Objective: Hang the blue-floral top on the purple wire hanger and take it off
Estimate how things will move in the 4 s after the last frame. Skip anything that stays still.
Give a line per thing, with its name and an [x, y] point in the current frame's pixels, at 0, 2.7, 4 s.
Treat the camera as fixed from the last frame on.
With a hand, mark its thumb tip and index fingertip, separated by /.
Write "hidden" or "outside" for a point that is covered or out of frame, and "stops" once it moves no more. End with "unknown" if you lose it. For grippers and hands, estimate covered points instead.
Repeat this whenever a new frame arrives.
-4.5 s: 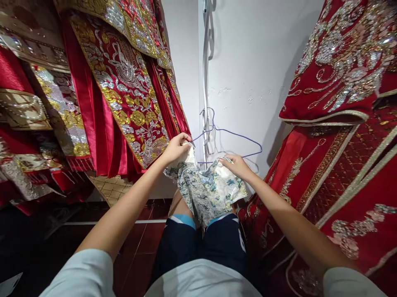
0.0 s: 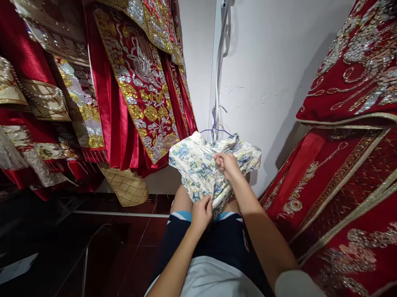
blue-floral top: [210, 169] [221, 208] [208, 189]
purple wire hanger: [215, 139] [215, 139] [223, 142]
left hand: [211, 201]/[213, 205] [207, 225]/[198, 215] [195, 142]/[189, 150]
right hand: [215, 155]/[215, 159] [230, 196]/[234, 197] [224, 160]/[225, 166]

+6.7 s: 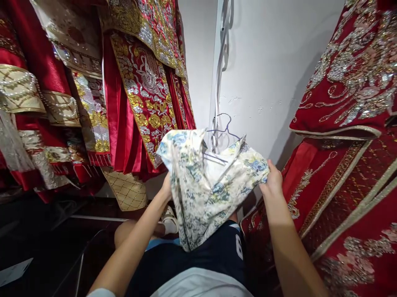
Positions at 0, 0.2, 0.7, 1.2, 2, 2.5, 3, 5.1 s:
blue-floral top: [208, 186] [206, 183] [211, 177] [210, 185] [206, 183] [203, 183] [213, 176] [226, 222]
left hand: [177, 166]/[187, 168] [185, 180]/[187, 180] [196, 186]/[193, 183] [198, 206]/[192, 197] [202, 211]/[198, 204] [192, 209]/[183, 202] [214, 205]/[216, 205] [234, 198]/[238, 199]
right hand: [266, 159]/[264, 163] [260, 154]/[258, 159] [266, 147]/[264, 152] [268, 184]/[263, 188] [212, 194]/[214, 200] [213, 199]/[214, 205] [219, 191]/[217, 196] [231, 183]/[220, 196]

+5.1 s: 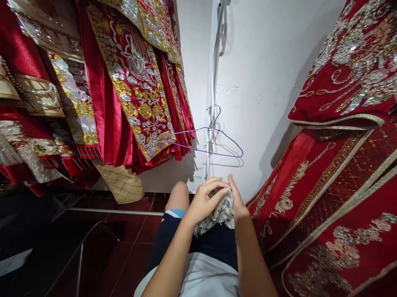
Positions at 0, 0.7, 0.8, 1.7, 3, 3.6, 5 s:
blue-floral top: [218, 212] [208, 188] [204, 185] [205, 182] [224, 174] [212, 171] [202, 180]
purple wire hanger: [208, 139] [208, 139] [208, 139] [222, 140] [216, 135] [215, 129] hidden
left hand: [226, 190]/[231, 190] [181, 179]/[175, 185] [172, 175]/[169, 181] [173, 148]/[178, 148] [197, 137]/[193, 143] [188, 129]/[185, 133] unknown
right hand: [225, 174]/[214, 187] [239, 153]/[231, 149] [229, 152]/[222, 142] [230, 157]/[230, 161] unknown

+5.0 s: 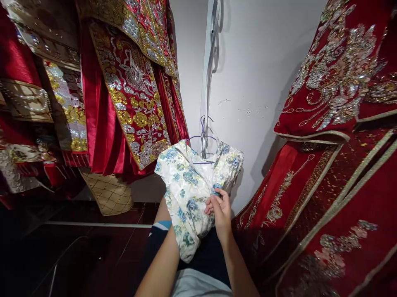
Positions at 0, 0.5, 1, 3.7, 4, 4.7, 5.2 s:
blue-floral top: [195, 190] [188, 186] [188, 186] [211, 216] [203, 233] [198, 215] [190, 191]
right hand: [211, 195]/[212, 193] [197, 200]/[197, 202] [206, 197]/[205, 203] [216, 196]/[217, 200] [206, 202]/[207, 198] [221, 189]/[218, 183] [219, 168]/[215, 167]

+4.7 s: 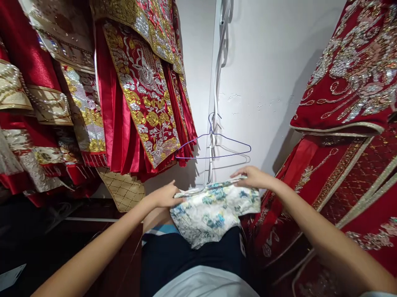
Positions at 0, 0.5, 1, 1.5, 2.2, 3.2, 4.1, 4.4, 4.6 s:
blue-floral top: [212, 211] [203, 188] [205, 188] [208, 190] [213, 181] [215, 180] [176, 218] [212, 179] [208, 175]
purple wire hanger: [213, 146] [213, 146] [220, 146] [221, 145] [219, 143] [216, 139] [181, 179] [223, 135] [210, 134]
left hand: [187, 200]/[177, 203] [180, 175]/[175, 178] [183, 162]/[180, 166] [190, 145]/[194, 143] [188, 141]/[186, 149] [186, 139]/[187, 144] [216, 149]/[220, 157] [182, 157]/[190, 155] [189, 172]/[186, 170]
right hand: [234, 186]/[230, 180] [230, 164]/[226, 164] [232, 164]/[231, 166] [236, 164]/[231, 154] [244, 154]/[243, 146] [257, 145]/[250, 148] [230, 170]/[225, 177] [261, 150]/[258, 153] [250, 143]/[247, 149]

